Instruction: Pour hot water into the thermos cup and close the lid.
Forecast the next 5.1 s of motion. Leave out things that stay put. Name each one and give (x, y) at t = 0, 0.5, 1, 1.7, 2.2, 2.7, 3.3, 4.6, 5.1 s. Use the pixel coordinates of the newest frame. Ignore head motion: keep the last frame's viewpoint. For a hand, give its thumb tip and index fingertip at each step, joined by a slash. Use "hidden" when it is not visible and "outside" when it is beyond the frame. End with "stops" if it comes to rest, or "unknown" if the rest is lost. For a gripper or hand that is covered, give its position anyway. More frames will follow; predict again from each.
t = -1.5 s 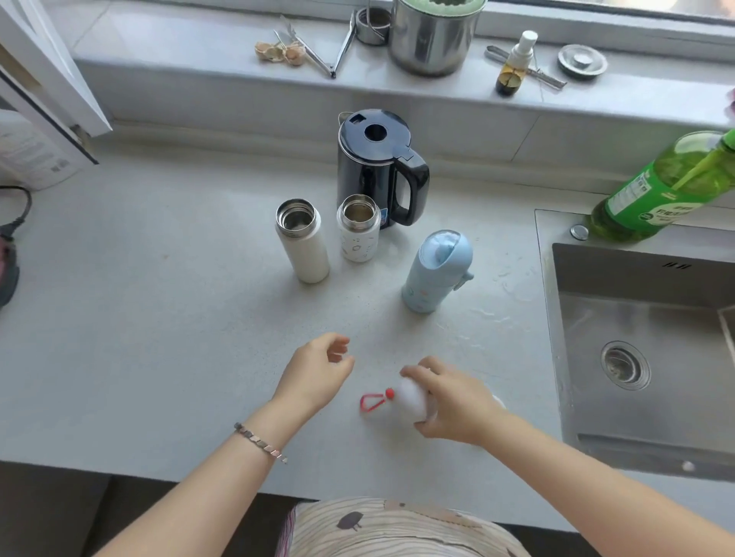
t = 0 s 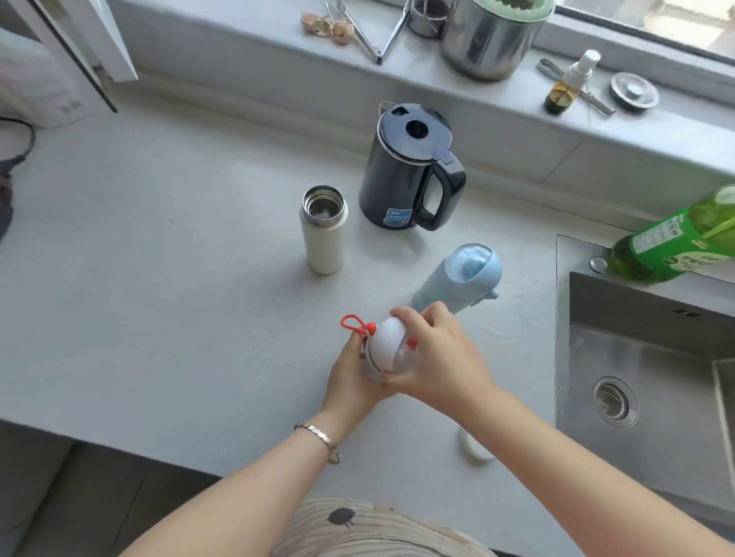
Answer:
short white patterned thermos: (372, 363) (372, 369) (370, 362) hidden hidden (371, 355) (389, 357) (394, 316) hidden
white domed lid with red loop: (392, 343) (387, 339) (392, 350) (389, 351) (390, 338) (390, 341) (399, 343) (410, 288) (410, 288)
tall cream thermos: (324, 232) (324, 232) (324, 232) (324, 232) (324, 232) (324, 232) (324, 232) (324, 239) (332, 329)
flat white round lid: (475, 444) (475, 444) (475, 444) (475, 444) (475, 444) (475, 444) (475, 444) (428, 219) (350, 311)
left hand: (410, 365)/(401, 337) (404, 370)/(394, 329) (398, 381)/(391, 329) (385, 375)/(393, 340) (394, 349)/(393, 356) (399, 377)/(395, 344) (403, 371)/(405, 338) (345, 249)/(322, 231) (364, 345)/(352, 304)
right hand: (376, 367)/(387, 307) (354, 357)/(404, 318) (381, 380)/(371, 321) (371, 369)/(374, 317) (362, 339)/(399, 309) (369, 364)/(398, 306) (363, 365)/(421, 332) (408, 248)/(412, 191) (353, 335)/(320, 277)

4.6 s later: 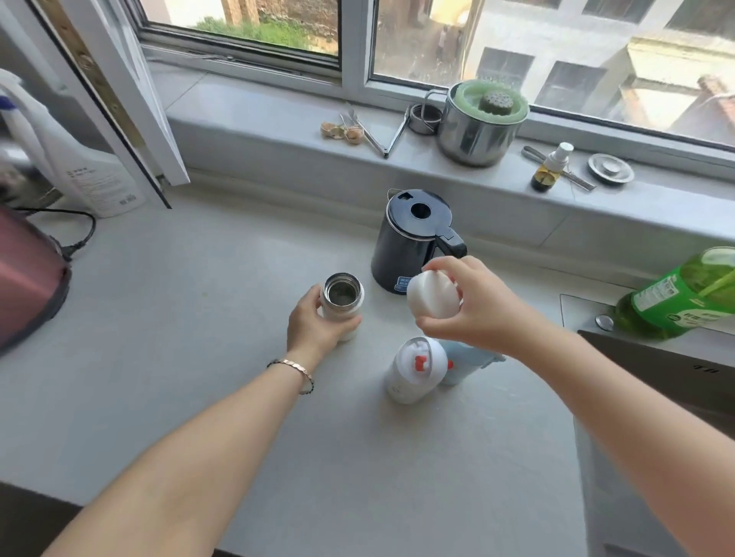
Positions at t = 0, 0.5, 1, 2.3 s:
tall cream thermos: (341, 308) (349, 394) (346, 394) hidden
flat white round lid: (433, 295) (368, 378) (357, 382) (356, 379)
left hand: (360, 317)/(340, 302) (380, 409)/(368, 369) (380, 408)/(368, 373) (370, 408)/(374, 366)
right hand: (417, 318)/(418, 269) (371, 400)/(339, 346) (345, 397)/(344, 335) (339, 399)/(377, 368)

